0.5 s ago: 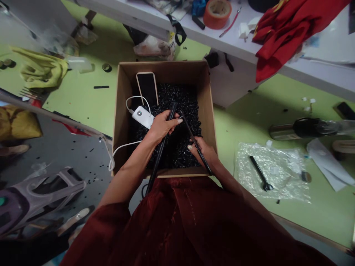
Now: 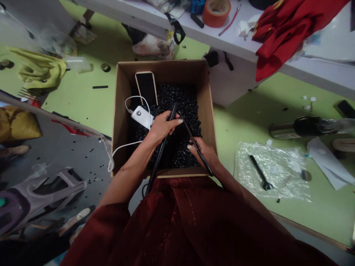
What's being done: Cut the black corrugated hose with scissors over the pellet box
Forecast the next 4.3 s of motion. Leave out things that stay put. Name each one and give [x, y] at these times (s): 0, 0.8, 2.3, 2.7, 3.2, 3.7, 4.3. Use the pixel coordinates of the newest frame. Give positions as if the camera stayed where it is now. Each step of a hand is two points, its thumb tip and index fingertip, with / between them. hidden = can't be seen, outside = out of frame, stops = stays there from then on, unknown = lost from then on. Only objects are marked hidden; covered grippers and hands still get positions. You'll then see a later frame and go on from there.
black corrugated hose: [161, 151] [163, 151] [164, 159] [143, 180] [155, 152] [159, 169] [151, 177]
large black-handled scissors: [194, 143] [195, 142] [214, 136] [214, 135] [212, 137] [211, 136] [209, 137]
left hand: [182, 121]/[178, 118] [183, 121]/[178, 118] [191, 130]/[189, 127] [184, 148]/[185, 146] [179, 128]/[180, 127] [189, 117]/[191, 117] [185, 135]/[185, 134]
right hand: [189, 147]/[189, 143] [192, 147]/[191, 146] [206, 140]/[205, 139] [205, 140]/[204, 139] [203, 141]/[203, 139] [202, 141]/[201, 139] [201, 142]/[200, 139]

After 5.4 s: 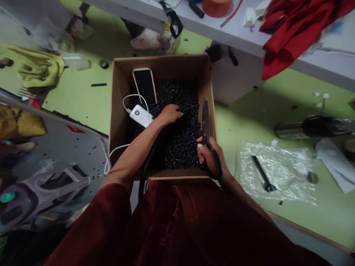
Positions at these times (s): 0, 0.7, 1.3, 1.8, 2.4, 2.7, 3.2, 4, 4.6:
black corrugated hose: hidden [152, 150] [152, 149] [147, 154] [144, 154] [144, 154] [144, 155] [150, 164] [189, 139]
large black-handled scissors: [207, 139] [200, 140] [196, 134] [192, 137] [191, 139] [192, 139] [192, 137] hidden hidden
right hand: [198, 145]/[198, 142] [193, 146]/[192, 142] [184, 143]/[187, 131] [181, 145]/[184, 130] [185, 141]/[185, 136] [189, 142]/[186, 138] [189, 141]/[186, 138] unknown

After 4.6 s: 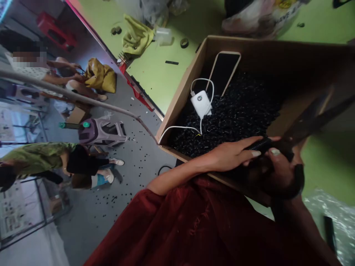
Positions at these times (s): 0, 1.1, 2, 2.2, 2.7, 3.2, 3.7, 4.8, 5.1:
black corrugated hose: [262, 145] [187, 150] [187, 139] [183, 135] [183, 134] [183, 135] [181, 136] [173, 137] [166, 142]
large black-handled scissors: hidden [309, 133] [301, 139] [285, 138] [261, 141] [258, 142] [253, 144] [258, 139] [258, 138]
left hand: [260, 153]/[264, 138] [121, 150]/[126, 144] [262, 135]/[264, 131] [252, 118]/[253, 113] [251, 115]/[251, 109] [251, 120]/[252, 114] [248, 121]/[248, 117] [234, 117]/[238, 110] [233, 116]/[236, 112]

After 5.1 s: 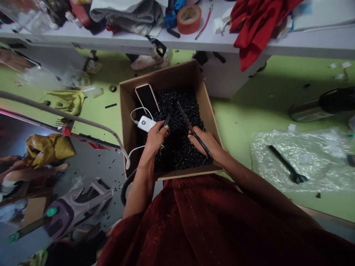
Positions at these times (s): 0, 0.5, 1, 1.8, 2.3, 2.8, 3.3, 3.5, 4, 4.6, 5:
black corrugated hose: [131, 177] [132, 176] [133, 174] [136, 169] [136, 169] [137, 169] [137, 168] [137, 168] [137, 169] [137, 168] [141, 174]
left hand: [168, 127]/[169, 123] [164, 121]/[168, 129] [163, 121]/[164, 118] [171, 123]/[173, 119] [172, 124]/[174, 120] [172, 123]/[173, 120] [174, 124]/[173, 120] [174, 124]/[173, 120] [172, 124]/[172, 120] [173, 127]/[172, 123] [180, 143]/[182, 134]
right hand: [190, 136]/[189, 133] [185, 140]/[185, 131] [183, 142]/[184, 130] [181, 143]/[182, 131] [181, 144]/[181, 133] [181, 143]/[182, 130] [186, 139]/[185, 136] [189, 139]/[186, 137] [188, 138]/[188, 135] [187, 136]/[188, 131] [186, 135]/[186, 129]

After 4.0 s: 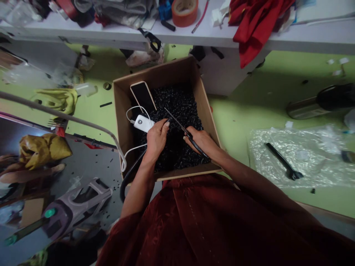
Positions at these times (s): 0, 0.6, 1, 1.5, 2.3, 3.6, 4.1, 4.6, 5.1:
black corrugated hose: [133, 171] [134, 169] [138, 176] [169, 151] [136, 163] [136, 166] [139, 166] stops
large black-handled scissors: [187, 133] [189, 130] [190, 127] [183, 135] [183, 130] [179, 141] [181, 140] stops
left hand: [169, 124]/[169, 120] [170, 127]/[169, 122] [178, 143]/[179, 134] [171, 157]/[179, 149] [156, 127]/[159, 124] [159, 129]/[164, 127] [163, 132]/[169, 131] [167, 133]/[170, 135] [166, 131]/[169, 131]
right hand: [186, 138]/[185, 135] [185, 135]/[185, 130] [184, 135]/[183, 129] [178, 147]/[177, 140] [176, 138]/[179, 129] [170, 150]/[173, 134] [177, 145]/[176, 138] [184, 145]/[181, 143] [185, 144]/[182, 141]

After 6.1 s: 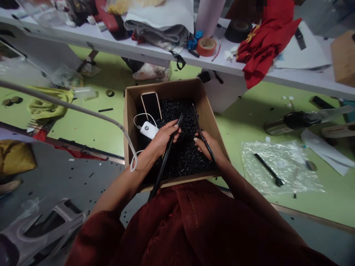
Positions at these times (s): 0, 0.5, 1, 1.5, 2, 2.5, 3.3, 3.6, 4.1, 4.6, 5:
black corrugated hose: [165, 159] [156, 164] [155, 166] [155, 167] [157, 164] [157, 164] [160, 167] [160, 168] [160, 168] [157, 162] [156, 158]
large black-handled scissors: [201, 134] [195, 140] [195, 142] [196, 143] [195, 142] [194, 143] [201, 134] [201, 131] [207, 128] [204, 131] [198, 136]
left hand: [180, 126]/[183, 121] [175, 129]/[179, 124] [178, 131]/[182, 126] [180, 134]/[184, 130] [183, 133]/[183, 139] [181, 135]/[183, 140] [189, 138]/[190, 144] [194, 146]/[191, 149] [187, 144]/[187, 143] [179, 130]/[180, 134] [176, 124]/[177, 127]
right hand: [196, 140]/[195, 136] [189, 147]/[190, 137] [188, 148]/[189, 139] [190, 147]/[190, 141] [195, 147]/[190, 143] [195, 149]/[191, 146] [194, 140]/[194, 136] [192, 142]/[194, 134] [196, 134]/[199, 128] [196, 136]/[197, 131] [191, 143]/[193, 135]

